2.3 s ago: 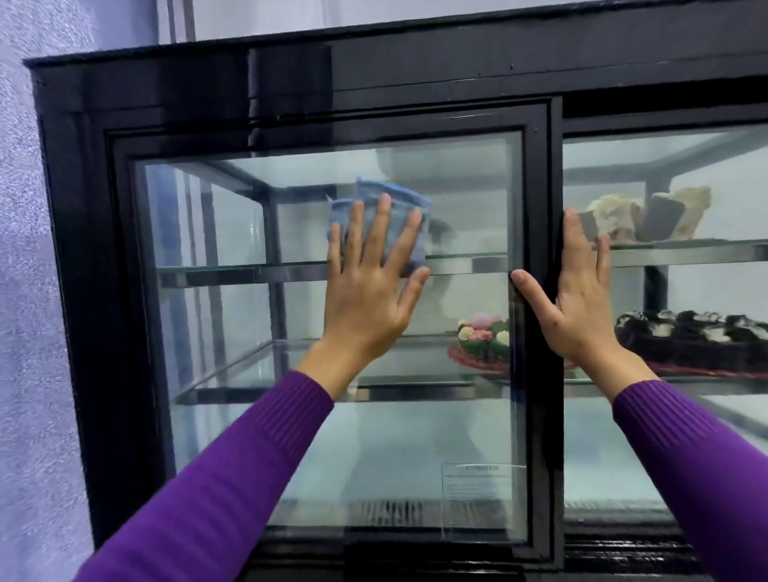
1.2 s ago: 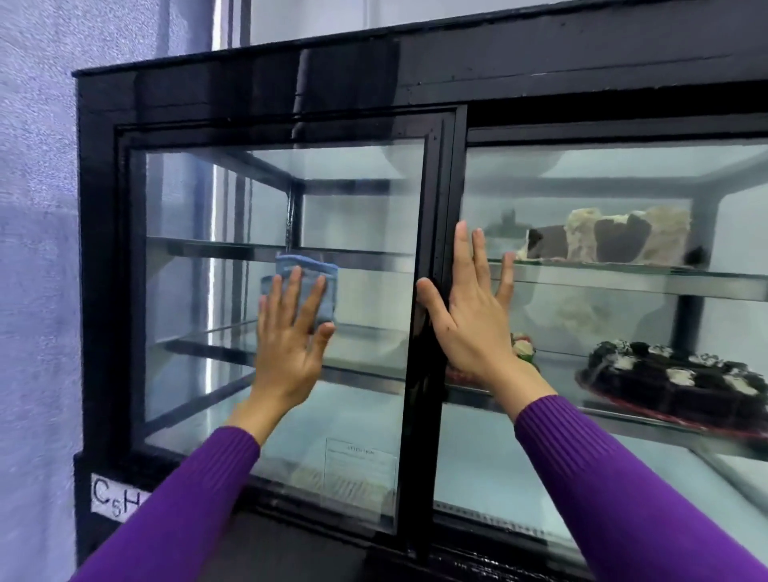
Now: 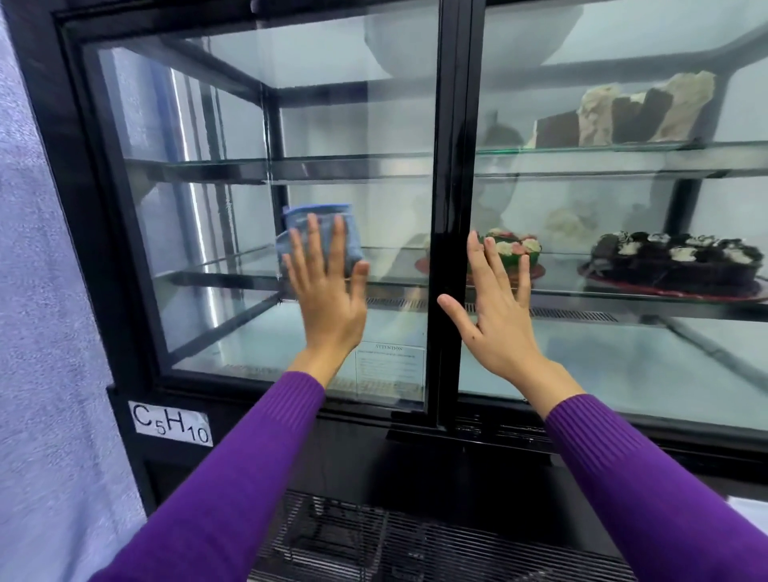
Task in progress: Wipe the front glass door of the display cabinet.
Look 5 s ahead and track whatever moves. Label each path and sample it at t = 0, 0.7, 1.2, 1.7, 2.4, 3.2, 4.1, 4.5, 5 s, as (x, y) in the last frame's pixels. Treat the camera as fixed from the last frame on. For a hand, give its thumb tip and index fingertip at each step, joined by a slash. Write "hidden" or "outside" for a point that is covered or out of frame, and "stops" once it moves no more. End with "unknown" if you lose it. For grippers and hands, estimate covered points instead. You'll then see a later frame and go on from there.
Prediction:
blue cleaning rag: (319, 244) (412, 366) (484, 187) (592, 46) (530, 148) (614, 332) outside outside outside
left hand: (360, 256)/(331, 218) (442, 399)/(439, 356) (518, 233)/(516, 179) (639, 79)/(619, 14) (566, 171)/(534, 119) (640, 374)/(639, 323) outside outside outside
right hand: (443, 292)/(473, 234) (483, 361)/(486, 316) (629, 265)/(640, 216) outside outside outside outside outside outside

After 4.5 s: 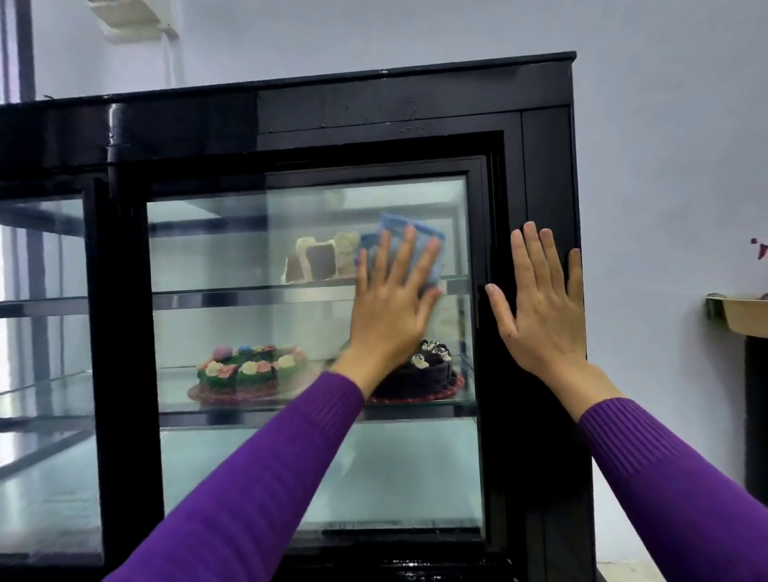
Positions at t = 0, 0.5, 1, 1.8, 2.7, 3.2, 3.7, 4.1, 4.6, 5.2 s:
blue cleaning rag: (402, 252) (425, 284) (430, 371) (364, 510) (469, 515) (442, 529) (522, 370) (595, 325) (609, 281) (592, 279)
left hand: (437, 287)/(428, 240) (455, 323)/(452, 279) (457, 414)/(456, 369) (386, 554)/(389, 503) (467, 510)/(461, 490) (436, 499)/(431, 504) (516, 341)/(506, 337) (582, 309)/(566, 298) (616, 264)/(595, 253) (589, 253)/(609, 229)
right hand: (496, 285)/(525, 232) (508, 365)/(531, 317) (509, 407)/(534, 359) (514, 416)/(536, 370) (556, 412)/(561, 374) (575, 413)/(593, 374) (530, 361)/(524, 348) (621, 303)/(609, 295) (632, 263)/(597, 239) (580, 265)/(568, 247)

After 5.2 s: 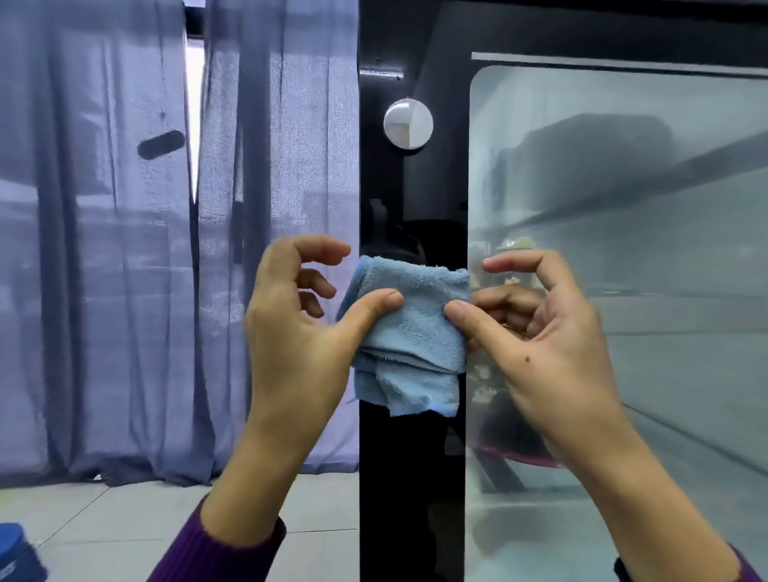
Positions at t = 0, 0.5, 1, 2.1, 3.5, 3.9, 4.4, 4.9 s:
blue cleaning rag: (407, 332) (445, 333) (456, 317) (626, 209) outside outside outside outside
left hand: (394, 287)/(343, 255) (431, 289)/(431, 270) (519, 351)/(449, 284) (656, 255)/(657, 204) outside outside outside outside
right hand: (448, 306)/(483, 266) (477, 309)/(522, 275) (721, 293)/(733, 240) outside outside outside outside outside

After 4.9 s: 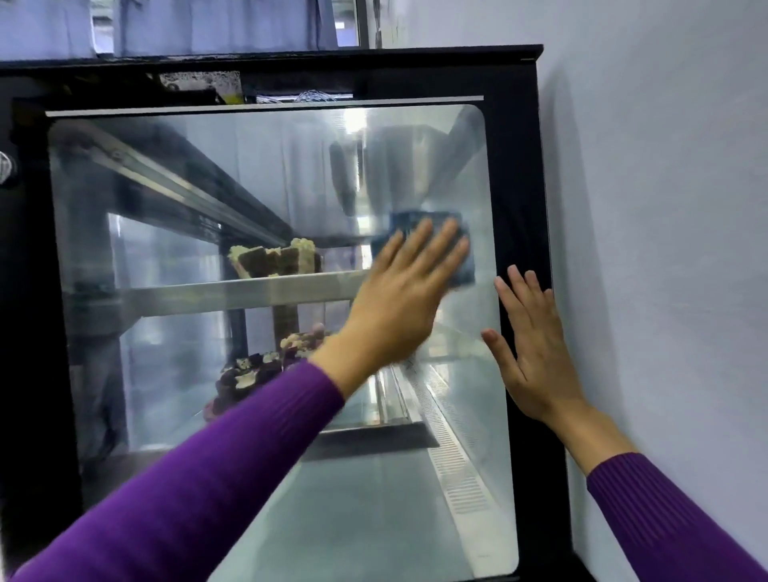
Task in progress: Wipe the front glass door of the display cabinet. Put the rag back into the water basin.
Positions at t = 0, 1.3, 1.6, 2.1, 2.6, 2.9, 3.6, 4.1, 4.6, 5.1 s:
blue cleaning rag: (425, 250) (103, 312) (159, 526) (200, 559) (264, 525) (318, 420) (391, 527) (468, 512) (502, 555) (557, 476)
left hand: (439, 292)/(458, 240) (141, 322)/(116, 285) (185, 555)/(202, 508) outside/(243, 552) (282, 552)/(302, 511) (342, 451)/(350, 411) (396, 553)/(422, 521) (465, 547)/(494, 510) outside/(503, 524) (576, 458)/(566, 429)
right hand: (486, 327)/(499, 277) (436, 394)/(456, 341) (435, 438)/(454, 381) (445, 484)/(467, 425) (470, 524)/(491, 462) (470, 524)/(490, 462) (500, 533)/(521, 473) (547, 540)/(534, 514) (532, 550)/(532, 543) (584, 460)/(588, 448)

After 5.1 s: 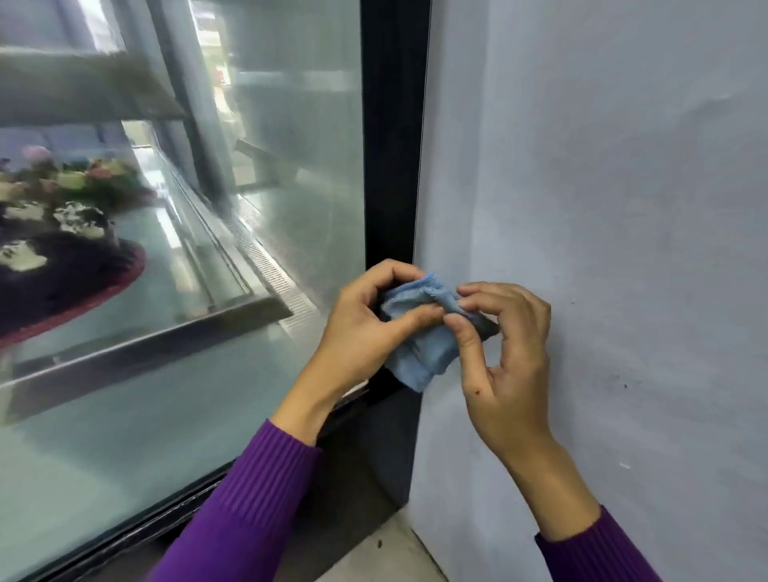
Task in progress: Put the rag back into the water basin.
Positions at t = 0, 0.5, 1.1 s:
blue cleaning rag: (427, 331) outside hidden
left hand: (442, 311)/(434, 285) outside unknown
right hand: (456, 316)/(455, 302) outside unknown

